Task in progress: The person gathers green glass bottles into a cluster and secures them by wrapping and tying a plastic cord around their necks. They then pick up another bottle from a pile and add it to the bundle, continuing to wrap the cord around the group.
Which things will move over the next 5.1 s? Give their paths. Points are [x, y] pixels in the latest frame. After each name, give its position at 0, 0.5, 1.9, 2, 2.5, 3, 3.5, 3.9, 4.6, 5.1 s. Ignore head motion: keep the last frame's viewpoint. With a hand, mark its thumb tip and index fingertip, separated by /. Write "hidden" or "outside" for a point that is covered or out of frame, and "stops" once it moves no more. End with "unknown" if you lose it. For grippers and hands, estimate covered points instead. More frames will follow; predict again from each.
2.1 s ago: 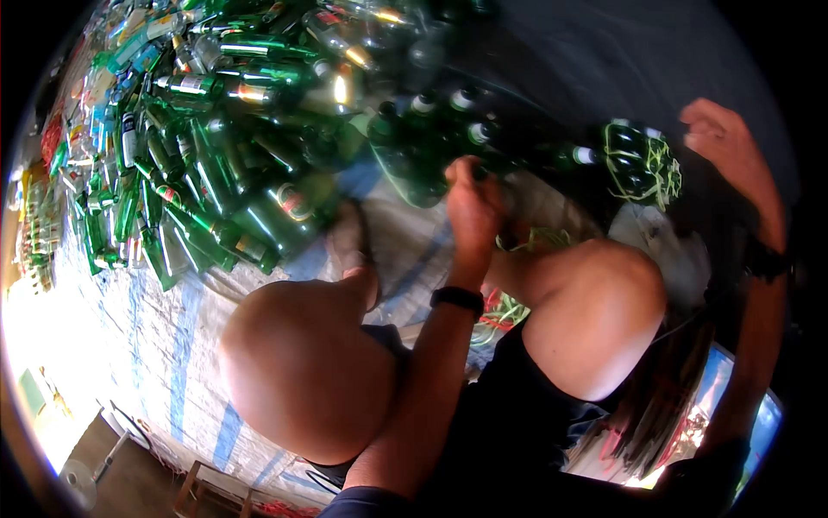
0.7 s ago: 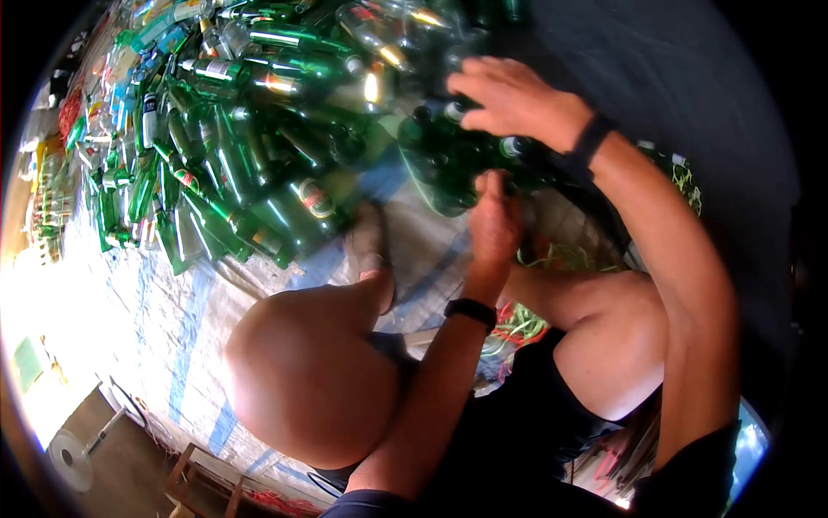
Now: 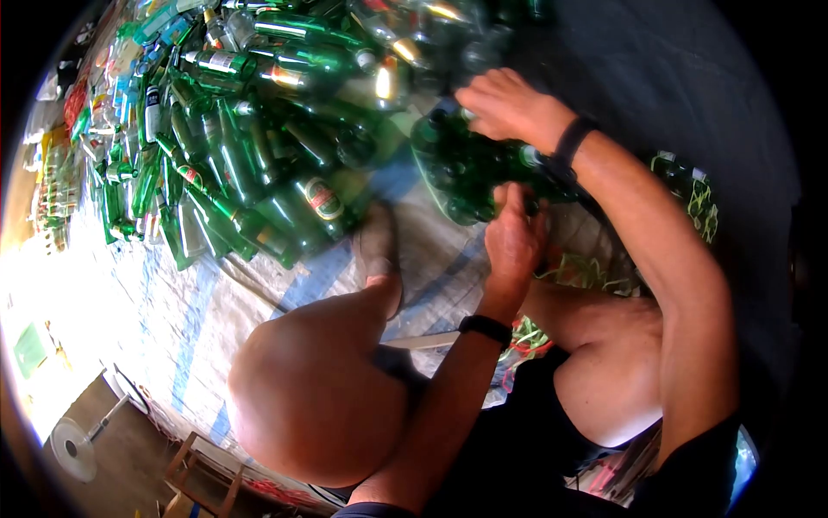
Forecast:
cluster of upright green glass bottles: [471, 164] [475, 163] [477, 166] [474, 165] [467, 162] [468, 165] [470, 159] [469, 163] [487, 160] [485, 161]
left hand: [543, 199]/[529, 192] [547, 212]/[535, 203] [547, 227]/[536, 215] [545, 228]/[535, 216] [546, 231]/[536, 215] [551, 243]/[539, 215] [514, 207]/[506, 185] [498, 211]/[489, 196] stops
right hand: [481, 117]/[467, 100] [475, 106]/[469, 100] [471, 98]/[459, 73] [470, 106]/[458, 78] [499, 167]/[497, 154] [500, 166]/[501, 153] [500, 161]/[499, 150] [495, 154]/[493, 146] [519, 235]/[527, 216] [523, 230]/[522, 228]

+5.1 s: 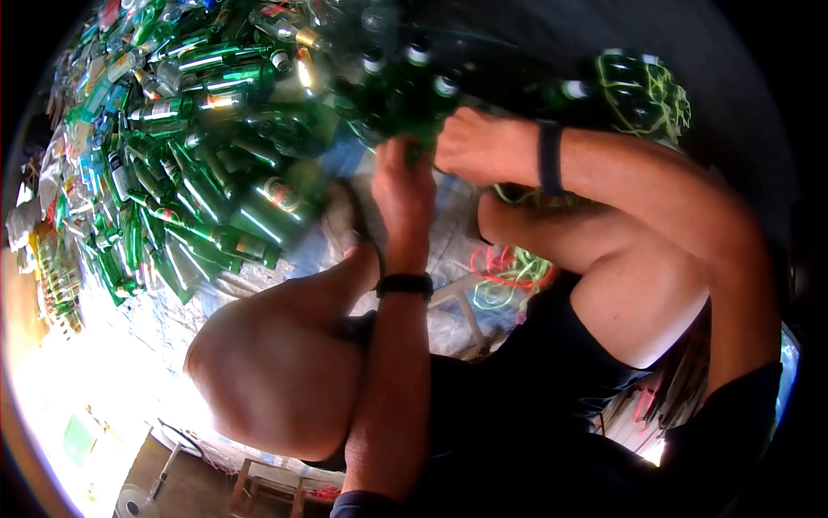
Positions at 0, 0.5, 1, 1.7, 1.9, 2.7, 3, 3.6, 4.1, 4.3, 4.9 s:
green glass bottle with white neck label: [556, 93] [556, 93] [554, 95] [551, 96] [559, 92] [529, 52] [474, 62] [437, 105] [428, 115] [419, 117] [418, 120]
cluster of upright green glass bottles: [397, 104] [397, 104] [400, 106] [408, 101] [408, 104] [392, 110] [382, 112] [383, 104] [380, 122] [377, 120] [384, 111]
right hand: [461, 156]/[460, 154] [467, 153]/[462, 149] [497, 112]/[501, 99] [574, 99]/[580, 91] [584, 79]/[592, 77] [570, 28]/[580, 27] [509, 31]/[528, 27] [484, 75]/[494, 62] [454, 90]/[484, 77] [446, 90]/[472, 77] [435, 105]/[449, 93]

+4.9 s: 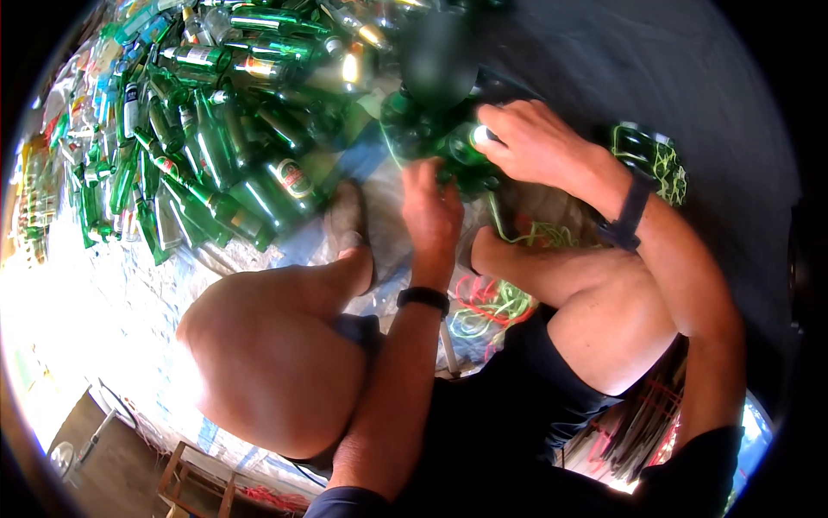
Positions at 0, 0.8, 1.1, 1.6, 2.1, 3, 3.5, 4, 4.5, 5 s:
light green plastic cord: [524, 236] [524, 236] [524, 236] [524, 236] [524, 236] [487, 208] [501, 195] [505, 187] [510, 183] [551, 230]
cluster of upright green glass bottles: [432, 127] [429, 124] [429, 122] [430, 121] [446, 115] [453, 127] stops
left hand: [452, 171]/[442, 157] [451, 170]/[440, 156] [451, 170]/[441, 155] [453, 170]/[444, 156] [458, 167]/[447, 155] [453, 173]/[444, 156] [454, 172]/[446, 156] [450, 175]/[434, 154] [497, 214]/[492, 200] [529, 196]/[503, 155]
right hand: [488, 136]/[500, 128] [465, 147]/[475, 139] [464, 146]/[474, 138] [464, 146]/[473, 137] [470, 160]/[471, 136] [484, 217]/[484, 208] [513, 199]/[513, 207] [523, 188]/[529, 196] [533, 182]/[536, 190] [527, 167]/[537, 174]

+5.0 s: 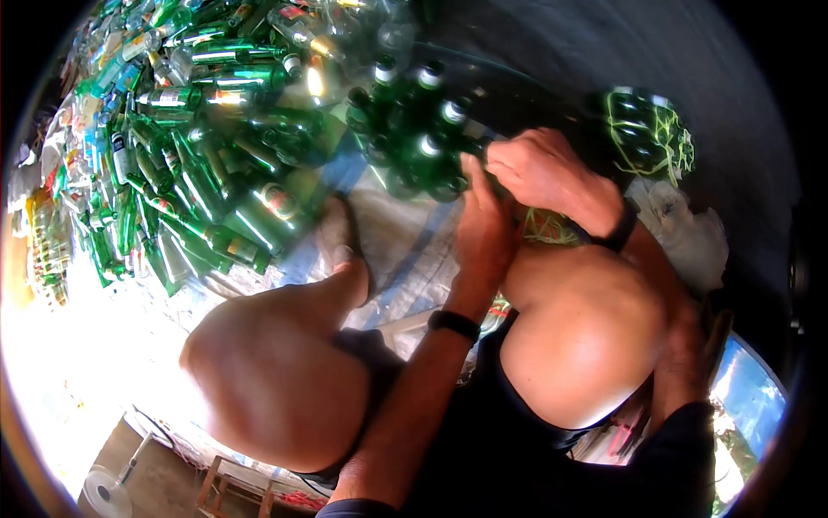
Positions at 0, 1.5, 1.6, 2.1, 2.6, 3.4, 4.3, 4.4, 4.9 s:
light green plastic cord: [541, 223] [514, 161] [514, 160] [521, 155] [524, 165] [507, 204] [495, 183] [491, 176] [352, 122]
left hand: [508, 190]/[472, 150] [492, 154]/[468, 131] [495, 156]/[468, 129] [500, 170]/[463, 140] [506, 208]/[503, 168] [495, 207]/[494, 201] [426, 212]/[442, 211] [421, 212]/[436, 210] [396, 210]/[420, 209]
right hand: [498, 158]/[511, 164] [509, 157]/[522, 165] [512, 160]/[521, 167] [515, 180]/[517, 187] [512, 195]/[515, 200] [541, 220]/[548, 216] [611, 151]/[627, 161] [610, 125]/[627, 138] [398, 27]/[409, 28]

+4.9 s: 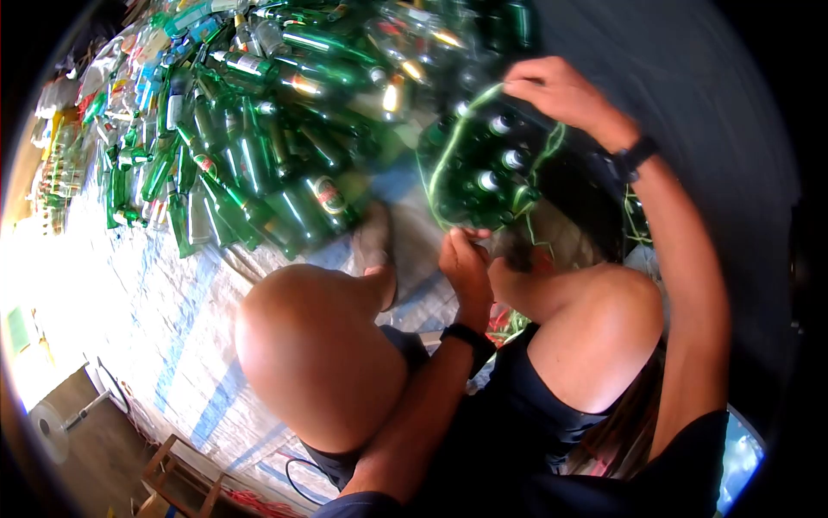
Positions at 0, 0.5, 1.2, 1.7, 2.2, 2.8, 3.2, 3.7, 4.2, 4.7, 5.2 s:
light green plastic cord: [453, 142] [424, 146] [443, 161] [448, 180] [449, 185] [447, 180] [448, 182] [449, 183] [450, 183] [450, 190] [457, 206]
left hand: [456, 225]/[474, 229] [449, 217]/[470, 223] [458, 210]/[472, 216] [476, 216]/[479, 208] [507, 225]/[489, 200] [506, 219]/[490, 199] [503, 222]/[493, 200] [503, 220]/[493, 198] [507, 217]/[493, 197] [512, 247]/[502, 229] [530, 212]/[513, 189]
right hand: [509, 83]/[511, 85] [457, 87]/[471, 89] [498, 96]/[512, 108] [520, 120]/[523, 131] [526, 140]/[533, 144] [531, 150]/[531, 151] [539, 160]/[536, 150] [537, 199]/[539, 157] [534, 204]/[539, 172] [535, 204]/[535, 173] [534, 205]/[539, 189]

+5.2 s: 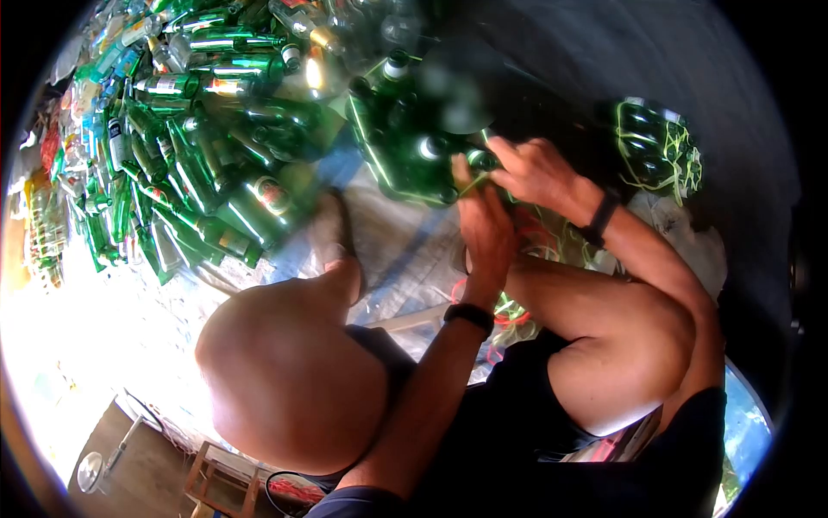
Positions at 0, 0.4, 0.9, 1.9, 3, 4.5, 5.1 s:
left hand: [488, 180]/[462, 154] [484, 172]/[464, 145] [488, 170]/[465, 148] [484, 173]/[480, 155] [482, 173]/[468, 146] [485, 192]/[493, 196] [462, 196]/[467, 208]
right hand: [495, 169]/[498, 147] [499, 170]/[502, 155] [509, 191]/[507, 186] [471, 149]/[478, 151] [495, 135]/[512, 142] [550, 257]/[545, 256] [483, 167]/[470, 171]

